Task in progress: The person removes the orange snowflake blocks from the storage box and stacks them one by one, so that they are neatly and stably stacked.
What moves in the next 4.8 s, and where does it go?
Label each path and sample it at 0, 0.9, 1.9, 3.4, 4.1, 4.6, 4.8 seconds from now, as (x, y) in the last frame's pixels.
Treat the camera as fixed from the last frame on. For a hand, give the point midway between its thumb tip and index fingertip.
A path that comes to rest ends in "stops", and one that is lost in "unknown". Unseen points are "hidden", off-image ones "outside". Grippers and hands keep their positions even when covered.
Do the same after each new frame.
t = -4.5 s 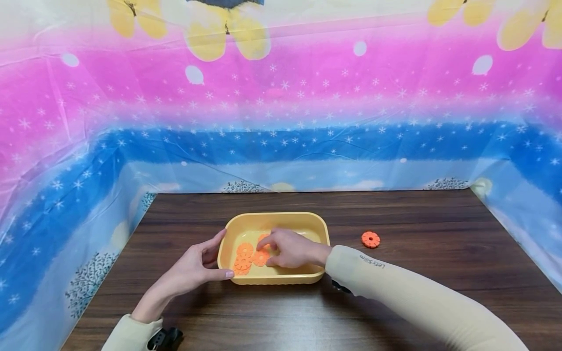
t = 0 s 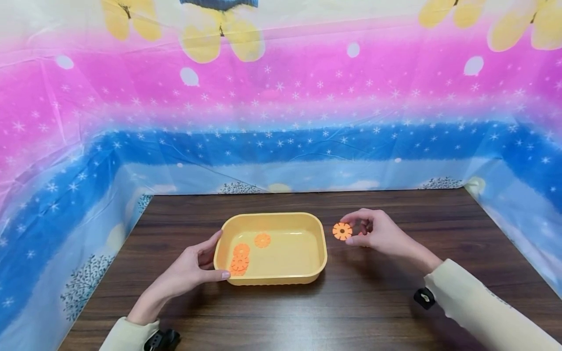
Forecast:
orange snowflake block: (342, 231) (368, 234) stops
right hand: (335, 229) (359, 232) (359, 235) (356, 233) (316, 229) (273, 238) (267, 240)

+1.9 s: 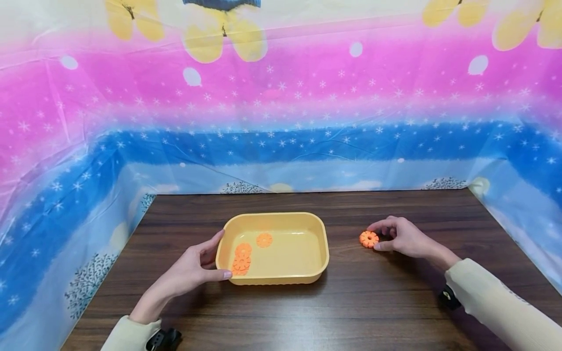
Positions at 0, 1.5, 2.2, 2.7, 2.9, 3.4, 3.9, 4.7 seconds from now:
orange snowflake block: (264, 240) (264, 240) (264, 240) (264, 240) (264, 240) (264, 240) (266, 250) (268, 252)
right hand: (361, 235) (358, 233) (318, 229) (275, 237) (269, 240) (261, 240) (263, 247) (263, 249)

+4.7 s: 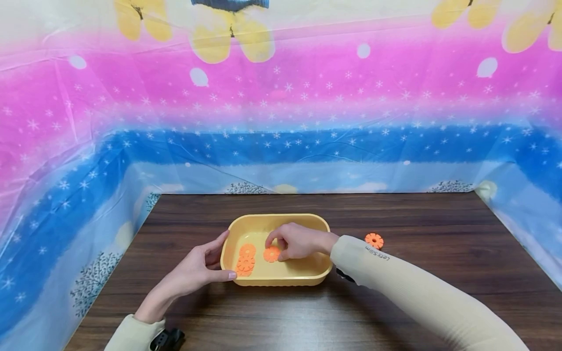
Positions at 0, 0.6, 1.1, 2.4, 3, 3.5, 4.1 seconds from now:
orange snowflake block: (272, 253) (273, 253) (275, 254) (294, 245) (329, 237) (357, 239) (377, 239)
right hand: (268, 250) (270, 250) (270, 252) (288, 242) (321, 235) (348, 237) (366, 237)

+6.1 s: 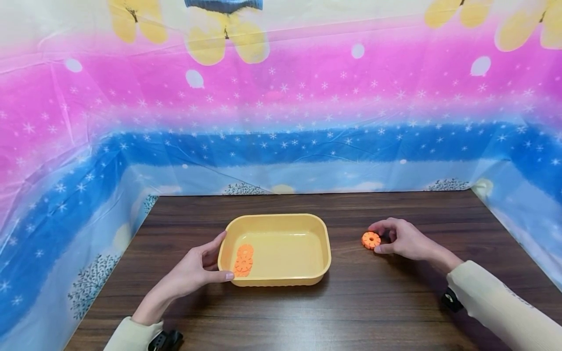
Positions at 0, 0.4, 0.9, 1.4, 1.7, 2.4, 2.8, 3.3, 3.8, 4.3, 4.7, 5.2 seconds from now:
right hand: (362, 236) (362, 237) (362, 237) (357, 228) (328, 224) (262, 242) (252, 254) (246, 255) (241, 259) stops

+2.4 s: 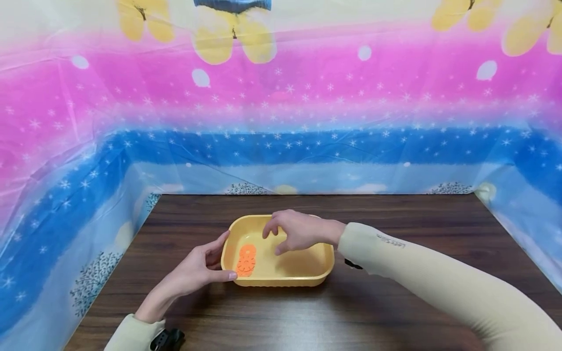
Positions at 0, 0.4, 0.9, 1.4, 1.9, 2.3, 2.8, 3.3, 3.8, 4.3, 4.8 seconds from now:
orange snowflake block: (247, 263) (247, 263) (247, 263) (246, 264) (247, 262) (247, 262) (249, 264) (249, 264) (250, 263) (251, 261) (258, 258)
right hand: (265, 242) (255, 254) (248, 255) (244, 259) (244, 258) (245, 257) (246, 260) (246, 261) (248, 259) (246, 259) (254, 254)

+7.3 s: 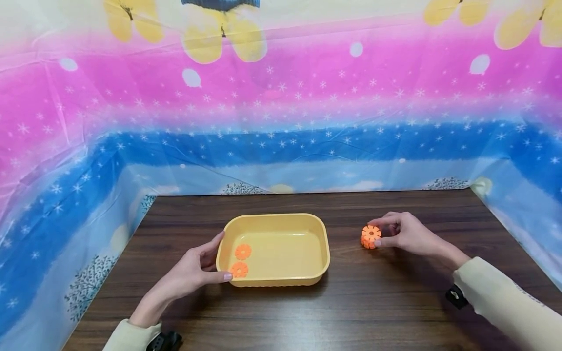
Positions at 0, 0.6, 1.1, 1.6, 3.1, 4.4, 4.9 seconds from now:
right hand: (361, 231) (362, 234) (362, 235) (362, 235) (287, 231) (235, 258) (236, 265)

